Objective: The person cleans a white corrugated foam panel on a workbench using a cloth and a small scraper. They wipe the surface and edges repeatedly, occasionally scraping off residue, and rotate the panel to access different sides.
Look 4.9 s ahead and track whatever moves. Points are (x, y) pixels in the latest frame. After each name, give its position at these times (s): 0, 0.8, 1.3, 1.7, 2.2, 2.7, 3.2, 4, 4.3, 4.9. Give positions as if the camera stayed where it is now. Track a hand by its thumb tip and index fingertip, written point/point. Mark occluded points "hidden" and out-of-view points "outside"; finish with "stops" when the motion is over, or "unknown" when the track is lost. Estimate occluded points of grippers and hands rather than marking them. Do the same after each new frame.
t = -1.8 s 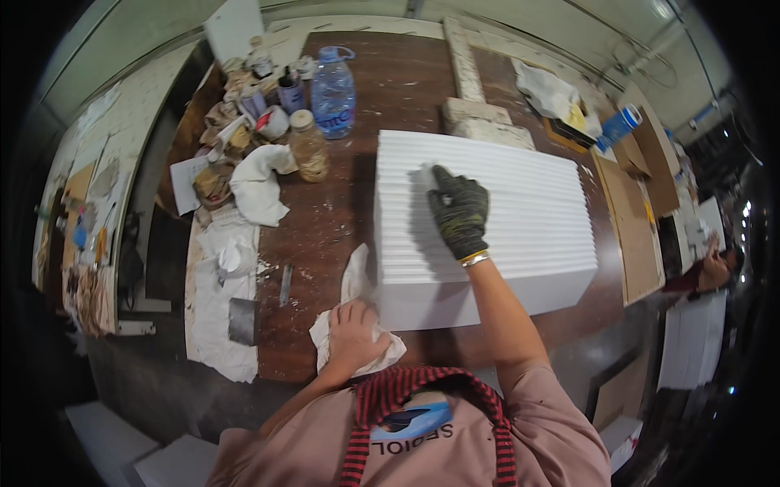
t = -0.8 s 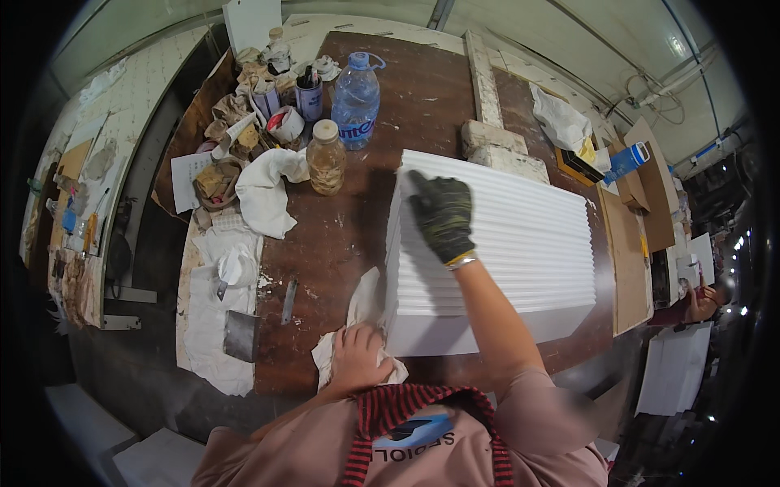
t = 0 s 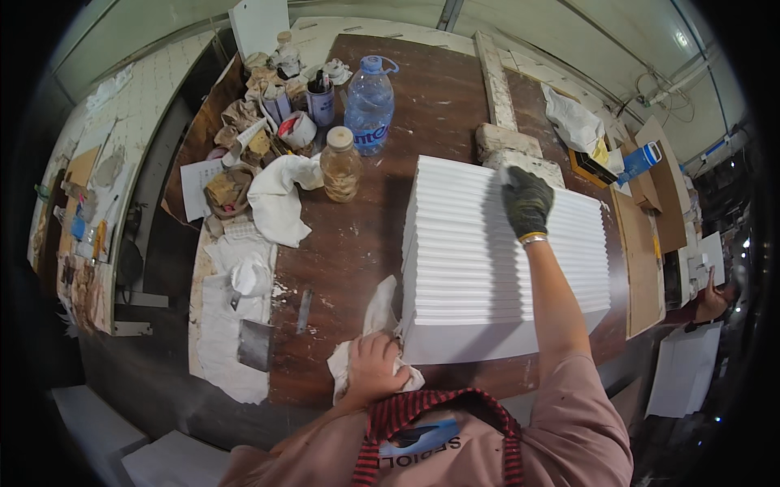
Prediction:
small white scraper block: (503, 174) (417, 168) (444, 159) (503, 181) (588, 186) (598, 199) (589, 186) (557, 186) (601, 193) (520, 190)
crumpled white cloth: (377, 345) (380, 353) (375, 344) (366, 347) (349, 355) (343, 356) (345, 357) (347, 357) (344, 359) (338, 360)
left hand: (405, 366)/(396, 347) (390, 355)/(383, 341) (384, 327)/(387, 315) (375, 324)/(377, 314) (357, 321)/(352, 308) (350, 317)/(344, 309) (348, 312)/(348, 313) (350, 313)/(349, 315) (349, 314)/(350, 315) (339, 315)/(339, 302)
right hand: (505, 184)/(505, 168) (434, 184)/(432, 163) (452, 177)/(451, 154) (513, 196)/(509, 177) (589, 196)/(596, 186) (599, 204)/(604, 207) (590, 195)/(590, 188) (566, 197)/(567, 196) (597, 195)/(599, 200) (533, 201)/(535, 204)

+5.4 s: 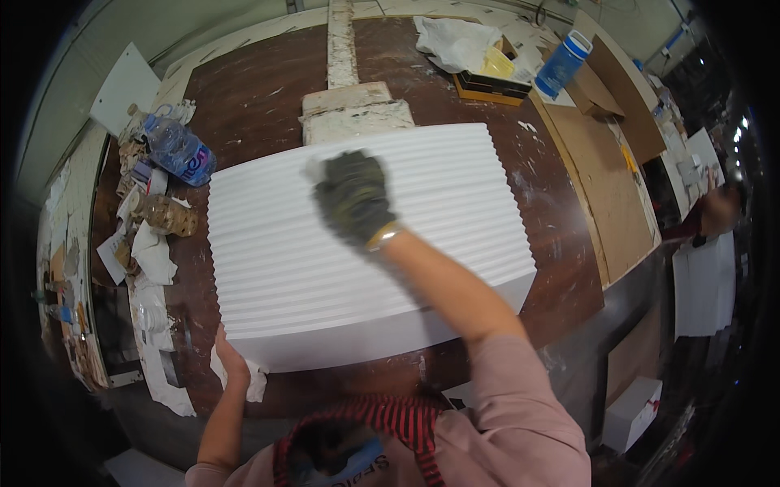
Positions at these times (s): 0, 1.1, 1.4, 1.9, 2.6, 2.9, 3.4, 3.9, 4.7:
small white scraper block: (316, 168) (440, 141) (370, 287) (272, 215) (499, 141) (346, 161) (394, 178) (436, 170) (477, 131)
left hand: (227, 331)/(225, 319) (241, 331)/(238, 328) (270, 320)/(269, 292) (266, 226)/(271, 204) (479, 136)/(495, 128) (324, 159)/(344, 148) (372, 172)/(396, 163) (415, 159)/(437, 152) (459, 131)/(471, 121)
right hand: (333, 183)/(338, 174) (442, 157)/(440, 144) (377, 312)/(352, 281) (535, 272)/(542, 239) (501, 302)/(517, 282) (501, 299)/(517, 280) (495, 301)/(515, 278) (498, 297)/(514, 281) (497, 292)/(512, 278)

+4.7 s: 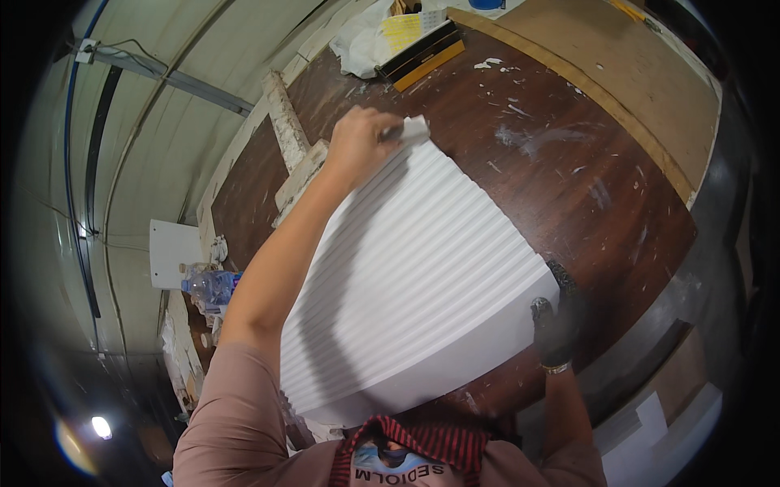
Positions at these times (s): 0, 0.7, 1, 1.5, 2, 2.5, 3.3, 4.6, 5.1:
small white scraper block: (412, 128) (414, 120) (335, 217) (363, 237) (407, 188) (361, 215) (392, 227) (363, 289) (338, 363)
left hand: (393, 143)/(398, 123) (397, 141)/(398, 119) (321, 231)/(320, 213) (344, 242)/(353, 224) (380, 201)/(386, 193) (339, 213)/(345, 200) (366, 230)/(380, 213) (344, 291)/(356, 277) (325, 363)/(332, 354)
right hand: (532, 296)/(552, 267) (542, 303)/(554, 270) (541, 295)/(556, 266) (540, 293)/(556, 264) (537, 292)/(554, 263) (543, 287)/(557, 259) (513, 183)/(483, 179) (541, 273)/(557, 248) (552, 268)/(562, 250)

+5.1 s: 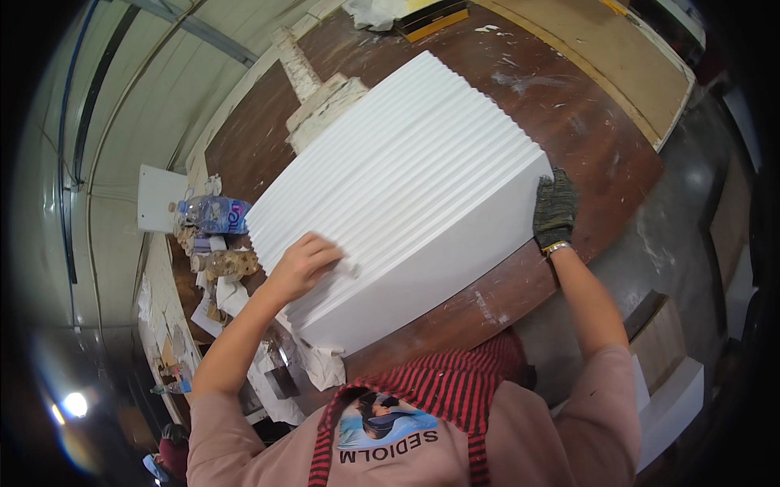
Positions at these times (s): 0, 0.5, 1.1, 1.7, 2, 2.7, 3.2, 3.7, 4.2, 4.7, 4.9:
small white scraper block: (346, 267) (521, 109) (281, 305) (541, 147) (491, 185) (336, 271) (275, 303) (315, 264) (369, 263) (534, 132) (497, 165)
left hand: (331, 269)/(342, 255) (508, 112)/(520, 98) (270, 303)/(281, 291) (523, 147)/(534, 137) (474, 178)/(486, 175) (346, 278)/(330, 269) (284, 312)/(276, 313) (322, 264)/(310, 262) (358, 270)/(359, 255) (519, 134)/(524, 123) (479, 163)/(488, 154)
right hand: (542, 180)/(549, 167) (534, 182)/(543, 166) (542, 176)/(548, 164) (536, 179)/(542, 167) (538, 177)/(546, 165) (558, 172)/(563, 158) (562, 173)/(568, 155) (561, 177)/(567, 159) (559, 180)/(565, 168) (547, 181)/(554, 168) (545, 177)/(552, 165)

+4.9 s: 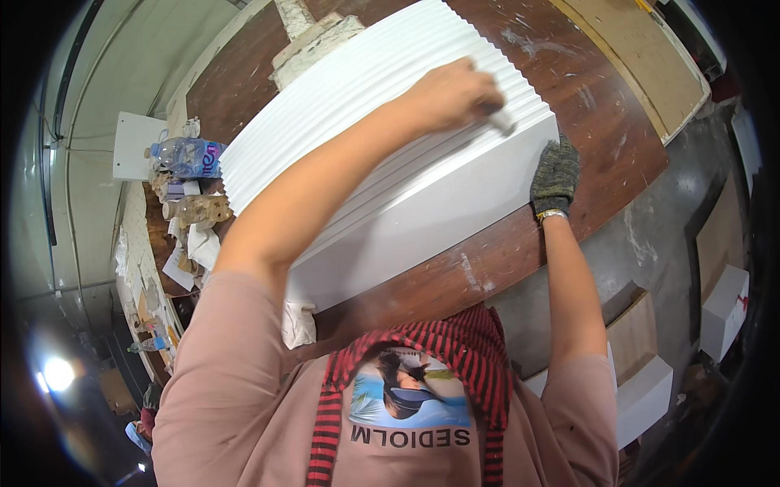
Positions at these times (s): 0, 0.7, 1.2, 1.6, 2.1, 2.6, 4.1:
small white scraper block: (500, 121) (269, 253) (499, 98) (408, 128) (256, 271) (297, 318) (259, 293)
left hand: (480, 116)/(492, 108) (255, 259)/(259, 242) (480, 92)/(499, 81) (390, 128)/(405, 116) (263, 285)/(250, 263) (305, 338)/(287, 302) (217, 304)/(218, 305)
right hand: (547, 145)/(555, 134) (549, 150)/(562, 137) (545, 150)/(550, 136) (546, 150)/(553, 136) (529, 143)/(526, 128) (307, 321)/(299, 313) (268, 302)/(266, 297)

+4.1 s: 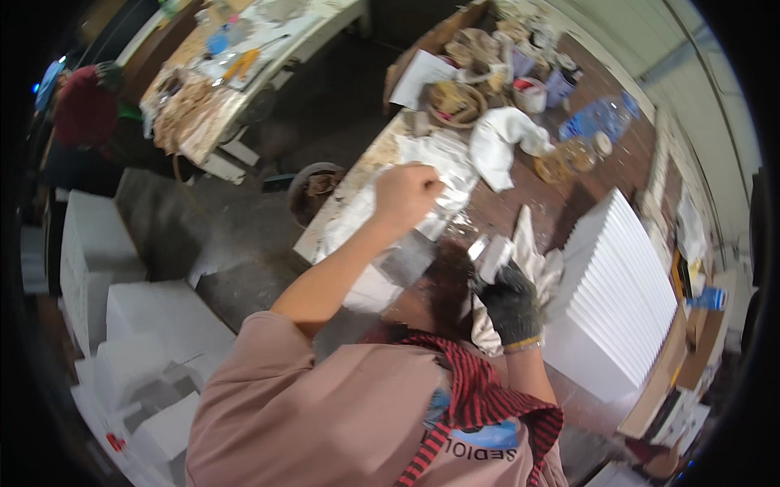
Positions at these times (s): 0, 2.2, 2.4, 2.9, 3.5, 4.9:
small white scraper block: (494, 258) (480, 220) (491, 235) (595, 304) (591, 256) (665, 328)
crumpled white cloth: (526, 270) (526, 270) (526, 270) (526, 286) (509, 283) (492, 275)
small metal spatula: (439, 205) (424, 194) stops
left hand: (437, 187)/(433, 187) (422, 200)/(422, 203) (421, 198)/(422, 197) (501, 321)/(523, 291) (493, 293)/(503, 281) (472, 287)/(480, 276)
right hand: (495, 279)/(495, 272) (498, 230)/(488, 228) (509, 254)/(500, 250) (595, 314)/(599, 305) (584, 271)/(596, 262) (661, 323)/(661, 327)

